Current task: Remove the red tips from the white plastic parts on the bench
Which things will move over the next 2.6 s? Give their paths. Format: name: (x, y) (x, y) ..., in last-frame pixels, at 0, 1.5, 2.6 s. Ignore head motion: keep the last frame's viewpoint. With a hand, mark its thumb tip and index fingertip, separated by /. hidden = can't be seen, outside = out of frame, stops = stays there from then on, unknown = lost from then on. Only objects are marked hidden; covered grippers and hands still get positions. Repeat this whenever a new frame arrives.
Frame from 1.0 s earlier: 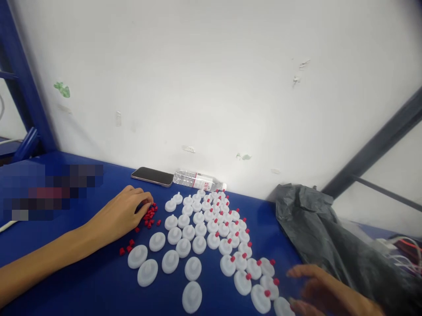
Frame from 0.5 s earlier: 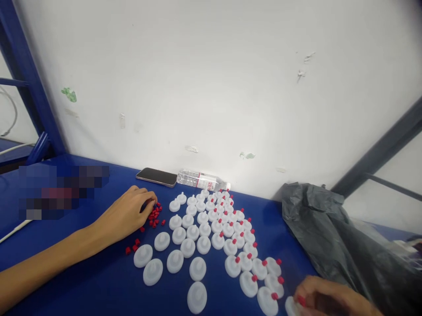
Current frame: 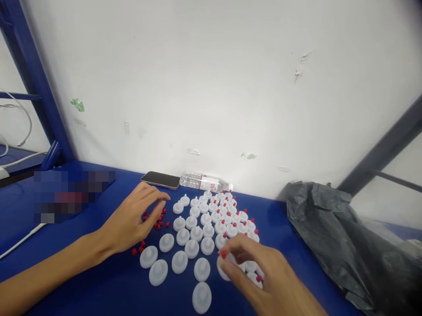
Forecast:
white plastic part: (226, 266) (252, 239) (217, 281)
left hand: (163, 203)/(169, 201) (160, 195)/(153, 211) (160, 209)/(159, 216)
right hand: (226, 261)/(226, 260) (252, 245)/(242, 233) (293, 266)/(286, 260)

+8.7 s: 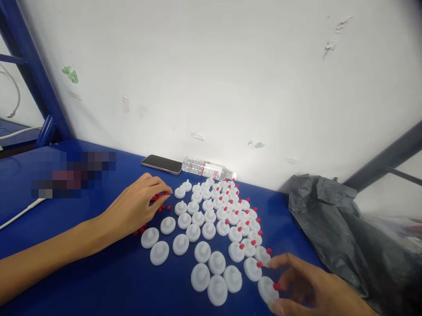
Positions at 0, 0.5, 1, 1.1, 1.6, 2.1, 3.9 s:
white plastic part: (268, 291) (270, 288) (263, 247) (240, 238) (195, 260) hidden (221, 245)
left hand: (168, 194)/(171, 195) (163, 196)/(167, 199) (171, 202)/(179, 204) (173, 214)/(190, 210) (165, 255)/(205, 257) unknown
right hand: (275, 302)/(265, 275) (274, 293)/(270, 286) (265, 247)/(255, 248) (238, 241)/(232, 225) (173, 270)/(189, 235) unknown

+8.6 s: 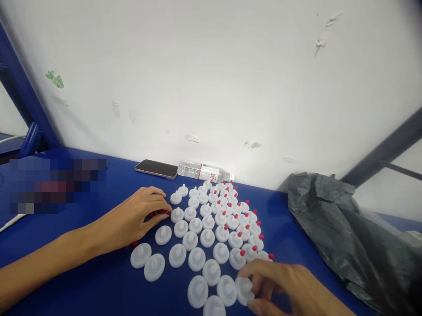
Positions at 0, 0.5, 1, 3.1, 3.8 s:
white plastic part: (263, 259) (263, 259) (264, 263) (251, 254) (273, 282)
left hand: (167, 213)/(172, 215) (162, 212)/(164, 218) (158, 217)/(159, 220) (137, 183)/(125, 210) (166, 209)/(172, 208)
right hand: (258, 303)/(241, 287) (277, 271)/(268, 251) (273, 275)/(265, 257) (245, 262)/(237, 239) (272, 276)/(276, 284)

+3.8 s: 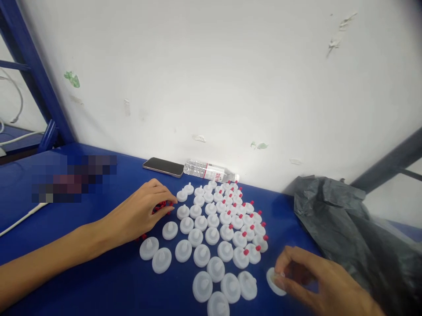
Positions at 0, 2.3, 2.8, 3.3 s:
white plastic part: (277, 281) hidden (261, 292) (261, 292)
white plastic part: (253, 254) (197, 263) (280, 227) (289, 238)
left hand: (173, 206)/(178, 205) (171, 255)/(177, 275) (161, 179)/(146, 202) (174, 194)/(171, 195)
right hand: (275, 276)/(279, 283) (193, 272)/(193, 245) (283, 238)/(277, 215) (284, 239)/(280, 231)

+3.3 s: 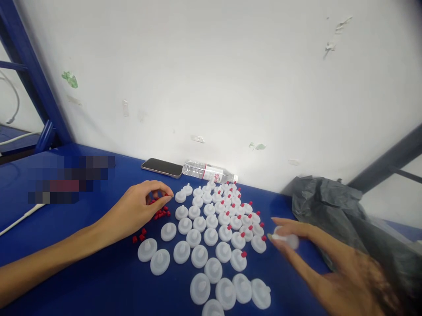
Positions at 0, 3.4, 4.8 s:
white plastic part: (287, 239) hidden (250, 254)
white plastic part: (239, 260) (220, 263) (235, 258)
left hand: (173, 195)/(170, 196) (163, 226)/(155, 252) (169, 202)/(171, 205)
right hand: (282, 240)/(278, 231) (227, 261)/(226, 250) (267, 246)/(261, 241)

